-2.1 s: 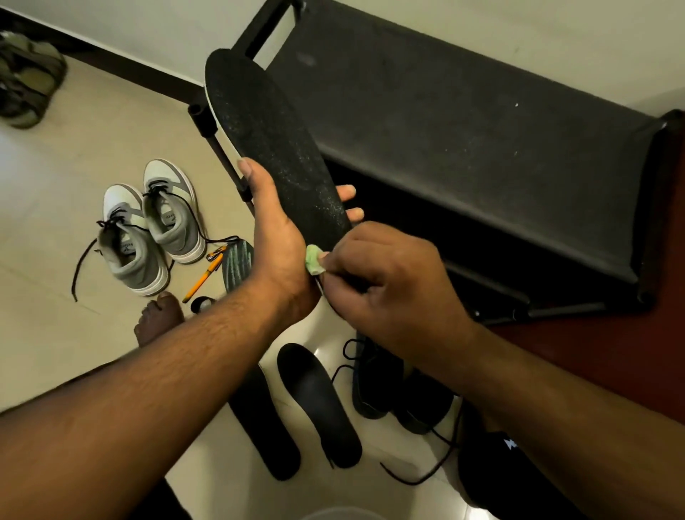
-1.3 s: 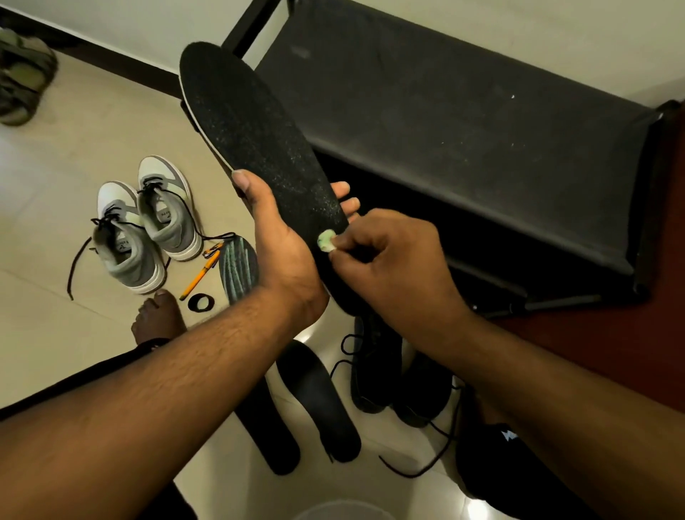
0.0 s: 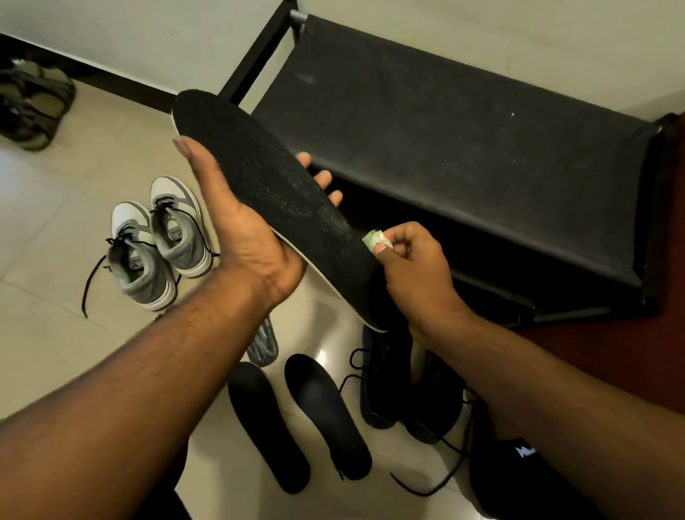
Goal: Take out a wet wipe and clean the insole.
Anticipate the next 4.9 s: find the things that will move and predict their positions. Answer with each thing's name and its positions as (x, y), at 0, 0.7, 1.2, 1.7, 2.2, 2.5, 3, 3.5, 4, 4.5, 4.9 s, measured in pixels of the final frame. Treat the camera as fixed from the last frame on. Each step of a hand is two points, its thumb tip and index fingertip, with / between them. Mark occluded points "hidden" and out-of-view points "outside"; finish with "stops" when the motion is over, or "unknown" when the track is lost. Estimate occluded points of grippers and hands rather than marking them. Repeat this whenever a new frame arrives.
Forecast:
black insole with white edge: (291, 206) (291, 217) (296, 219) (296, 216) (301, 220) (303, 222) (312, 246) (304, 239) (324, 251) (336, 271) (327, 264)
small folded green wet wipe: (376, 241) (314, 260) (330, 255) (329, 260) (366, 217) (341, 257) (317, 283) (341, 242) (365, 246) (342, 250) (328, 244)
left hand: (193, 154)/(303, 148) (199, 177)/(301, 167) (212, 175)/(309, 168) (213, 172)/(299, 163) (209, 172)/(299, 165) (210, 170)/(299, 167) (226, 163)/(313, 172) (214, 158)/(310, 167) (243, 163)/(337, 183) (258, 163)/(349, 198) (254, 162)/(340, 199)
right hand: (377, 237)/(377, 242) (322, 265)/(321, 251) (331, 261)/(331, 254) (339, 272)/(343, 277) (379, 227)/(378, 234) (349, 269)/(352, 274) (332, 283)/(330, 282) (353, 246)/(356, 248) (379, 247)/(387, 255) (356, 252)/(355, 260) (343, 250)/(341, 254)

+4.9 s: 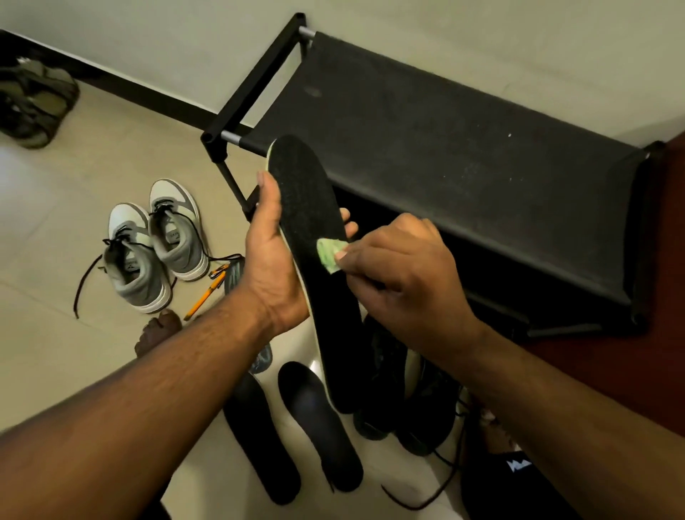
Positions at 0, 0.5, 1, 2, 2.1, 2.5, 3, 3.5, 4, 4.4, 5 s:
black insole with white edge: (327, 273) (317, 259) (323, 271) (307, 258) (310, 260) (349, 317) (338, 297) (343, 291) (341, 293) (357, 306) (358, 314)
small folded green wet wipe: (331, 254) (369, 240) (384, 241) (353, 306) (360, 277) (326, 273) (329, 259) (346, 248) (362, 234) (367, 248) (351, 255)
left hand: (261, 172)/(342, 210) (246, 171)/(325, 186) (260, 170)/(329, 182) (228, 162)/(311, 170) (226, 163)/(313, 171) (303, 190)/(364, 220) (282, 185)/(337, 203) (281, 190)/(340, 202) (294, 198)/(347, 201) (310, 214)/(367, 218) (318, 220)/(365, 224)
right hand: (345, 261)/(343, 264) (385, 249)/(383, 255) (398, 252)/(400, 260) (367, 306)/(364, 306) (372, 282)/(369, 280) (340, 278)/(340, 280) (346, 264)/(344, 266) (364, 253)/(363, 260) (374, 244)/(372, 251) (381, 259)/(383, 269) (363, 268)/(364, 274)

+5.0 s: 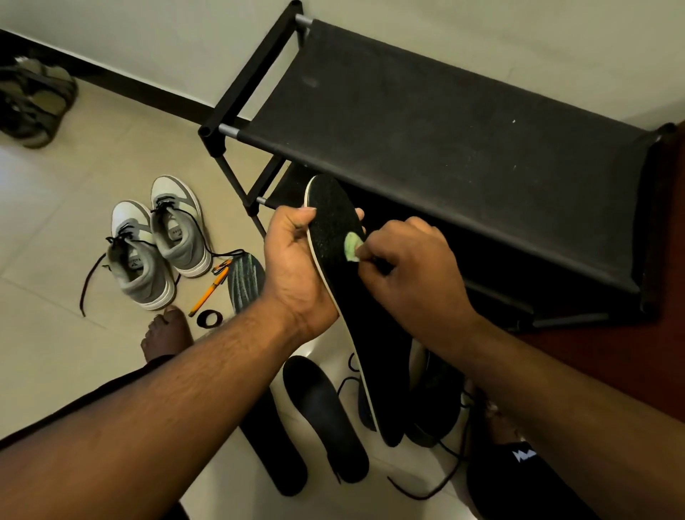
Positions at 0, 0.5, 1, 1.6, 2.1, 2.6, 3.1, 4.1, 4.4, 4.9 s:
black insole with white edge: (360, 306) (351, 318) (359, 309) (374, 320) (367, 323) (371, 312) (367, 315) (381, 344) (376, 346) (370, 353)
small folded green wet wipe: (352, 247) (326, 258) (372, 234) (371, 245) (339, 256) (356, 233) (385, 238) (372, 233) (339, 241) (358, 222)
left hand: (317, 211)/(366, 215) (321, 216)/(350, 206) (318, 191)/(351, 200) (323, 205)/(359, 208) (310, 201)/(354, 209) (295, 195)/(362, 215) (308, 194)/(369, 216) (322, 207)/(395, 232) (306, 201)/(391, 229) (340, 208)/(398, 238)
right hand: (364, 260)/(366, 265) (332, 271)/(335, 270) (375, 243)/(372, 246) (378, 255)/(375, 262) (344, 266)/(341, 270) (364, 244)/(361, 247) (398, 243)/(395, 251) (387, 247)/(391, 251) (355, 246)/(359, 254) (379, 229)/(381, 235)

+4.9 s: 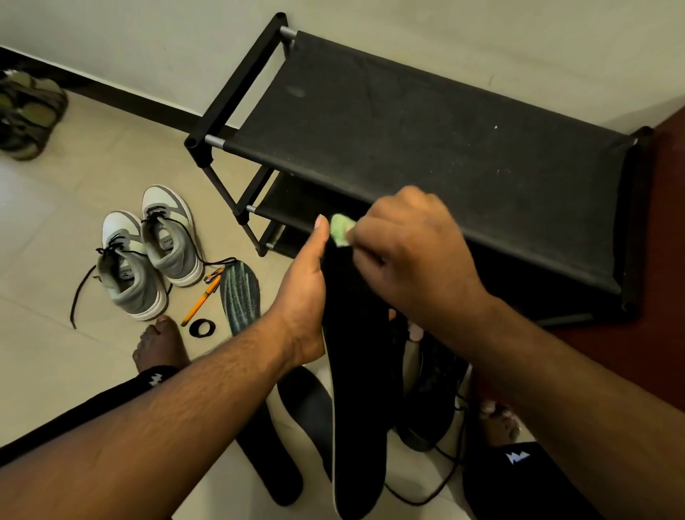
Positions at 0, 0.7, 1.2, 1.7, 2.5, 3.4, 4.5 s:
black insole with white edge: (358, 359) (355, 343) (346, 314) (326, 297) (346, 305) (364, 363) (295, 302)
small folded green wet wipe: (341, 229) (349, 269) (353, 289) (355, 309) (343, 265) (338, 252) (317, 316)
left hand: (325, 216)/(383, 244) (302, 205)/(349, 223) (277, 191)/(324, 201) (258, 179)/(308, 184) (278, 185)/(320, 193) (307, 234)/(361, 247) (263, 255)/(259, 261)
right hand: (362, 236)/(364, 241) (358, 268)/(358, 275) (363, 295)/(360, 299) (363, 316)/(362, 319) (350, 268)/(355, 273) (345, 262)/(345, 266) (321, 321)/(320, 320)

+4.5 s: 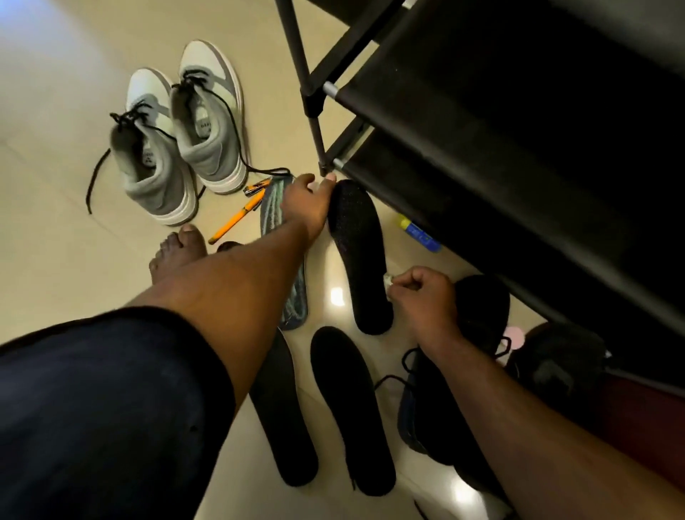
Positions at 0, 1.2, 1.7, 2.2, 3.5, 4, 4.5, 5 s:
small folded green wet wipe: (389, 284) outside hidden hidden hidden hidden hidden outside
green-striped grey insole: (285, 252) (370, 396) outside (397, 408) outside outside outside outside
left hand: (329, 175)/(321, 183) (442, 383)/(208, 291) unknown
right hand: (391, 293)/(392, 292) outside unknown

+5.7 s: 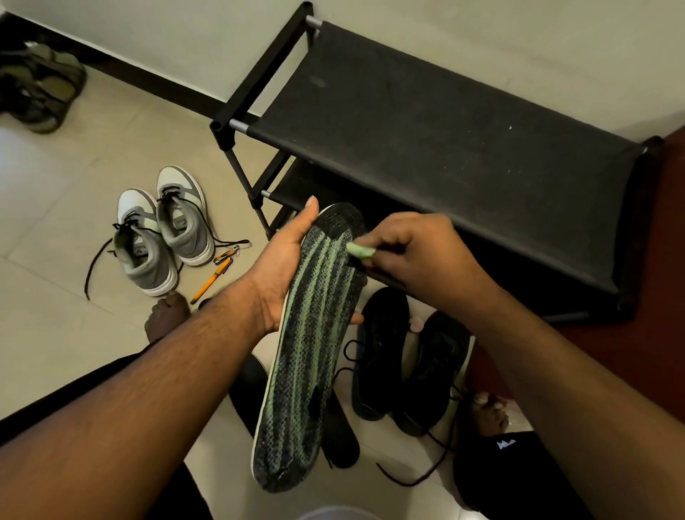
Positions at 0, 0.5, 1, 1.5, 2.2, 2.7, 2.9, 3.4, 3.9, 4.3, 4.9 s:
small folded green wet wipe: (361, 250) (368, 233) (356, 251) (347, 268) (354, 243) (332, 290) (342, 283) (356, 227) (322, 270) (321, 281) (320, 273)
green-striped grey insole: (310, 343) (302, 350) (300, 338) (296, 334) (311, 337) (304, 330) (308, 329) (323, 345) (319, 339) (322, 339) (331, 341)
left hand: (320, 202)/(370, 251) (338, 214)/(376, 269) (323, 208)/(362, 252) (307, 200)/(353, 246) (320, 205)/(373, 253) (300, 201)/(357, 241) (302, 198)/(361, 240) (335, 215)/(381, 264) (315, 208)/(378, 259) (313, 203)/(373, 254) (335, 210)/(378, 251)
right hand: (360, 254)/(352, 243) (375, 236)/(368, 227) (361, 254)/(350, 249) (355, 264)/(336, 266) (358, 245)/(352, 246) (336, 290)/(323, 288) (350, 290)/(340, 280) (362, 233)/(353, 223) (330, 272)/(319, 263) stops

